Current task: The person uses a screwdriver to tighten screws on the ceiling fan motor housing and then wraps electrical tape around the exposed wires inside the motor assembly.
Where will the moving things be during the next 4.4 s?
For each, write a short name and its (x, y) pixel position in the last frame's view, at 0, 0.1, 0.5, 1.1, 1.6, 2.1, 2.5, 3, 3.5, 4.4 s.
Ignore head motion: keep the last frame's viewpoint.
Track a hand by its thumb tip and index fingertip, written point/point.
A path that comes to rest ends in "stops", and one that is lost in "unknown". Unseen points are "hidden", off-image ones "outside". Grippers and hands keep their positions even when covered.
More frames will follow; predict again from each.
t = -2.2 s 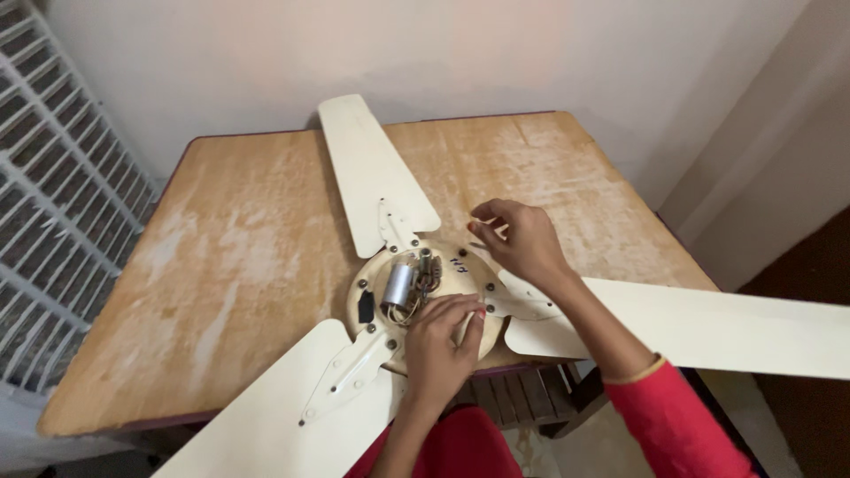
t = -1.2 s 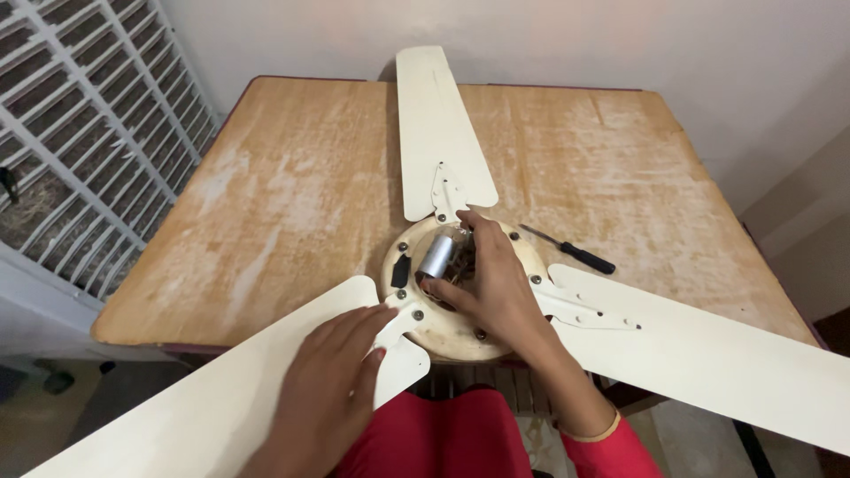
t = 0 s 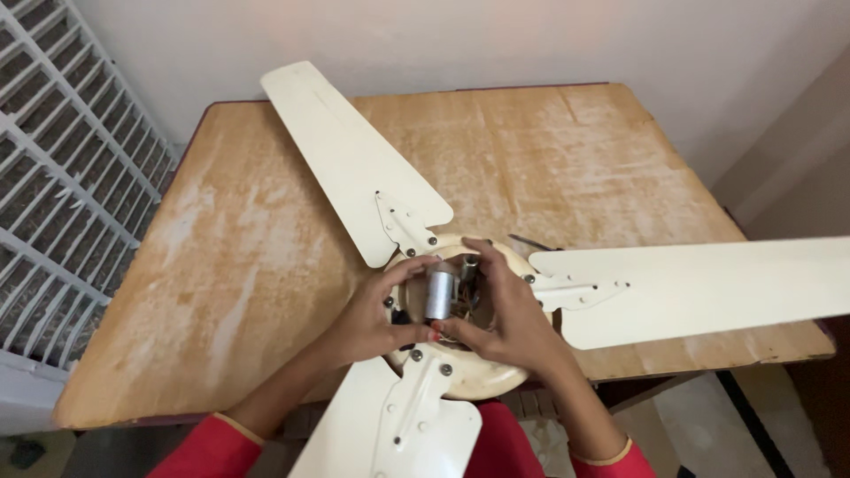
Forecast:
cream three-blade ceiling fan: (462, 313) (459, 309) (449, 310) (448, 311) (442, 309) (446, 311) (444, 308) (446, 312) (449, 314) (460, 313)
left hand: (436, 341)/(439, 260) (433, 337)/(436, 260) (422, 332)/(435, 265) (424, 312)/(435, 279) (430, 332)/(429, 272) (426, 317)/(423, 269) (424, 315)/(423, 263) (427, 310)/(426, 266) (428, 328)/(430, 267) (466, 325)/(455, 299)
right hand: (441, 327)/(467, 240) (441, 322)/(471, 232) (436, 327)/(446, 297) (438, 327)/(445, 306) (435, 324)/(461, 263) (435, 320)/(458, 261) (432, 318)/(446, 255) (436, 315)/(450, 261) (499, 309)/(478, 270) (542, 286)/(532, 291)

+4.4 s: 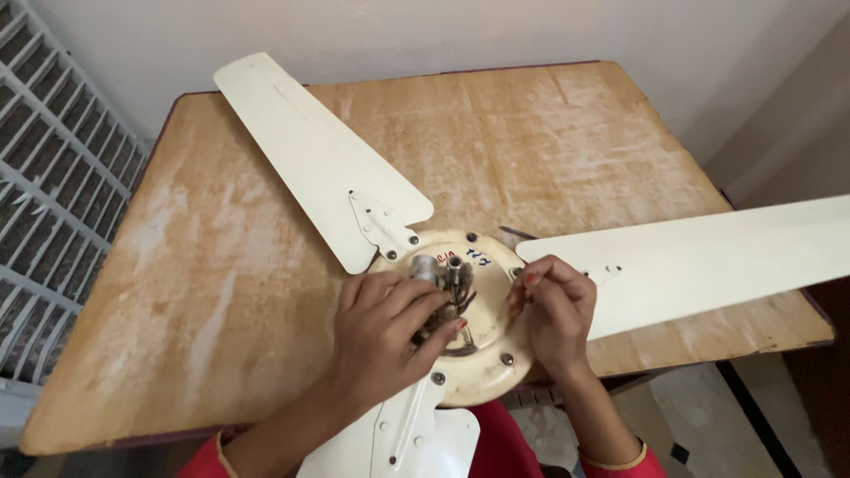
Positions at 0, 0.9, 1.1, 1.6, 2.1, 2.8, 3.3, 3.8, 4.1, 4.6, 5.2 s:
left hand: (454, 325)/(443, 297) (451, 307)/(448, 295) (448, 306)/(446, 295) (447, 310)/(446, 296) (446, 315)/(454, 306) (462, 314)/(454, 305) (462, 310)/(454, 304) (460, 316)/(456, 307) (457, 316)/(455, 312) (456, 312)/(454, 297) (456, 310)/(454, 300)
right hand: (536, 280)/(525, 286) (470, 300)/(464, 291) (476, 304)/(472, 302) (469, 319)/(465, 309) (477, 315)/(474, 308) (485, 303)/(481, 298) (493, 297)/(486, 290) (481, 307)/(470, 300) (481, 305)/(475, 300) (477, 317)/(466, 293) (481, 318)/(477, 307)

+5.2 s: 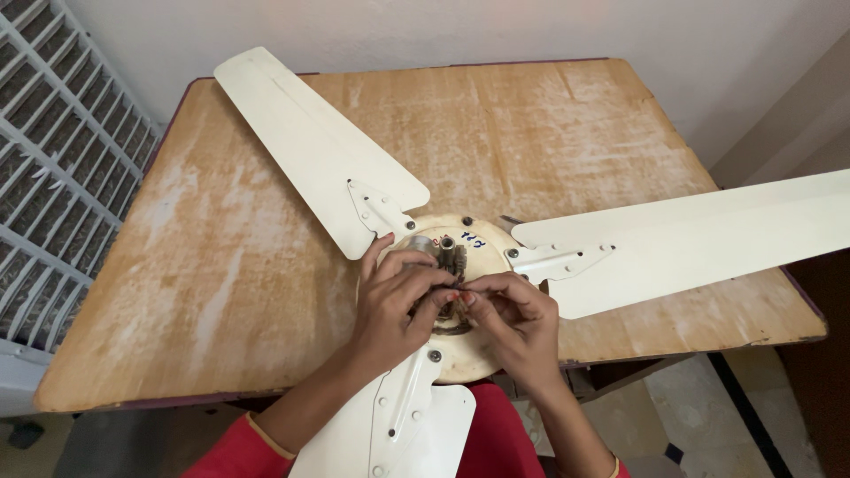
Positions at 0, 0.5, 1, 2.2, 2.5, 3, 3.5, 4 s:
left hand: (448, 290)/(447, 280) (448, 290)/(451, 285) (451, 292)/(449, 281) (440, 296)/(449, 285) (435, 296)/(448, 284) (441, 296)/(450, 290) (432, 294)/(444, 280) (433, 294)/(443, 286)
right hand: (473, 299)/(469, 289) (471, 298)/(476, 282) (471, 296)/(466, 278) (487, 317)/(469, 289) (485, 307)/(465, 283) (482, 309)/(473, 305) (468, 312)/(460, 283) (481, 311)/(464, 295)

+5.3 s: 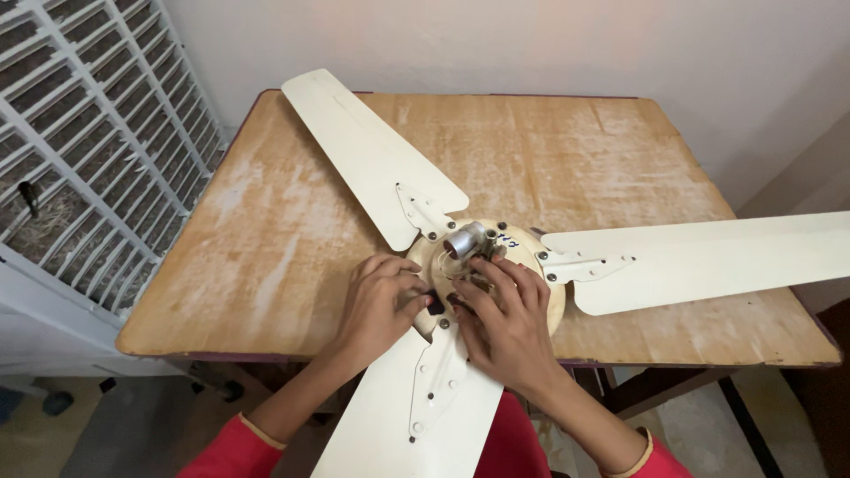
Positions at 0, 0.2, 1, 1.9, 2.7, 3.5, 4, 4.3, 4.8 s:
strip of black electrical tape: (434, 304) (435, 299) (513, 300) (500, 286) (496, 279) (489, 278) (496, 284) (497, 288) (492, 282)
left hand: (425, 299)/(424, 289) (426, 295)/(421, 283) (486, 282)/(483, 250) (482, 288)/(486, 276) (475, 284)/(484, 274) (470, 280)/(480, 277) (480, 282)/(480, 277) stops
right hand: (462, 312)/(459, 283) (474, 310)/(474, 286) (527, 296)/(525, 271) (513, 274)/(506, 263) (509, 280)/(503, 265) (506, 294)/(496, 283) (505, 294)/(501, 274) (512, 300)/(497, 274) (506, 287)/(499, 274)

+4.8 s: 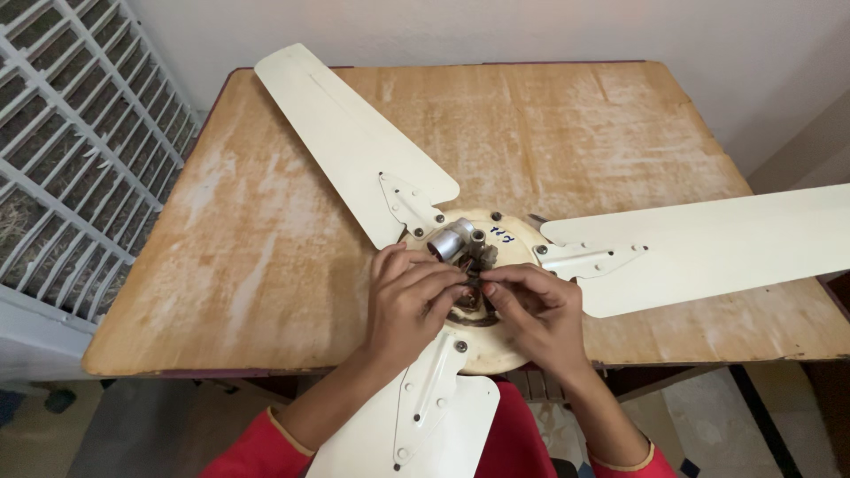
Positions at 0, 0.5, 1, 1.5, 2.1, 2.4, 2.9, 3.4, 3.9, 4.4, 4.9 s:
right hand: (494, 289)/(487, 275) (500, 281)/(505, 271) (496, 283)/(486, 272) (488, 299)/(478, 271) (479, 302)/(477, 278) (484, 295)/(482, 269) (491, 293)/(488, 280) (500, 285)/(493, 274) (494, 290)/(490, 277) (487, 297)/(487, 285) (495, 298)/(497, 288)

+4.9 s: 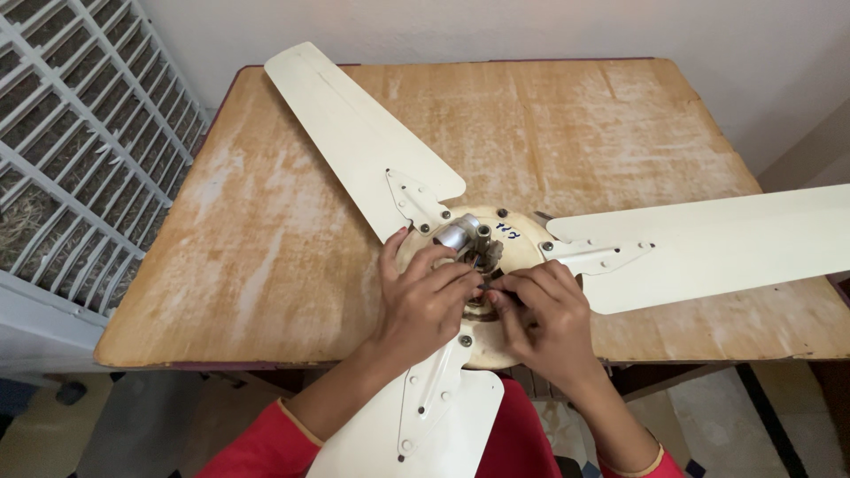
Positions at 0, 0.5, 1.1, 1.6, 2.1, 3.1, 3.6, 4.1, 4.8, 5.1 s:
left hand: (463, 288)/(474, 280) (467, 286)/(479, 281) (463, 287)/(477, 276) (467, 288)/(478, 283) (468, 285)/(475, 282) (464, 283)/(475, 277) (463, 285)/(478, 279) (462, 285)/(478, 280) (467, 287)/(481, 264) (474, 290)/(488, 281)
right hand: (499, 293)/(501, 283) (496, 298)/(498, 287) (504, 301)/(494, 280) (495, 304)/(497, 290) (496, 298)/(494, 294) (499, 298)/(506, 260) (497, 295)/(495, 278) (500, 292)/(494, 277) (493, 296)/(492, 286) (497, 297)/(495, 290)

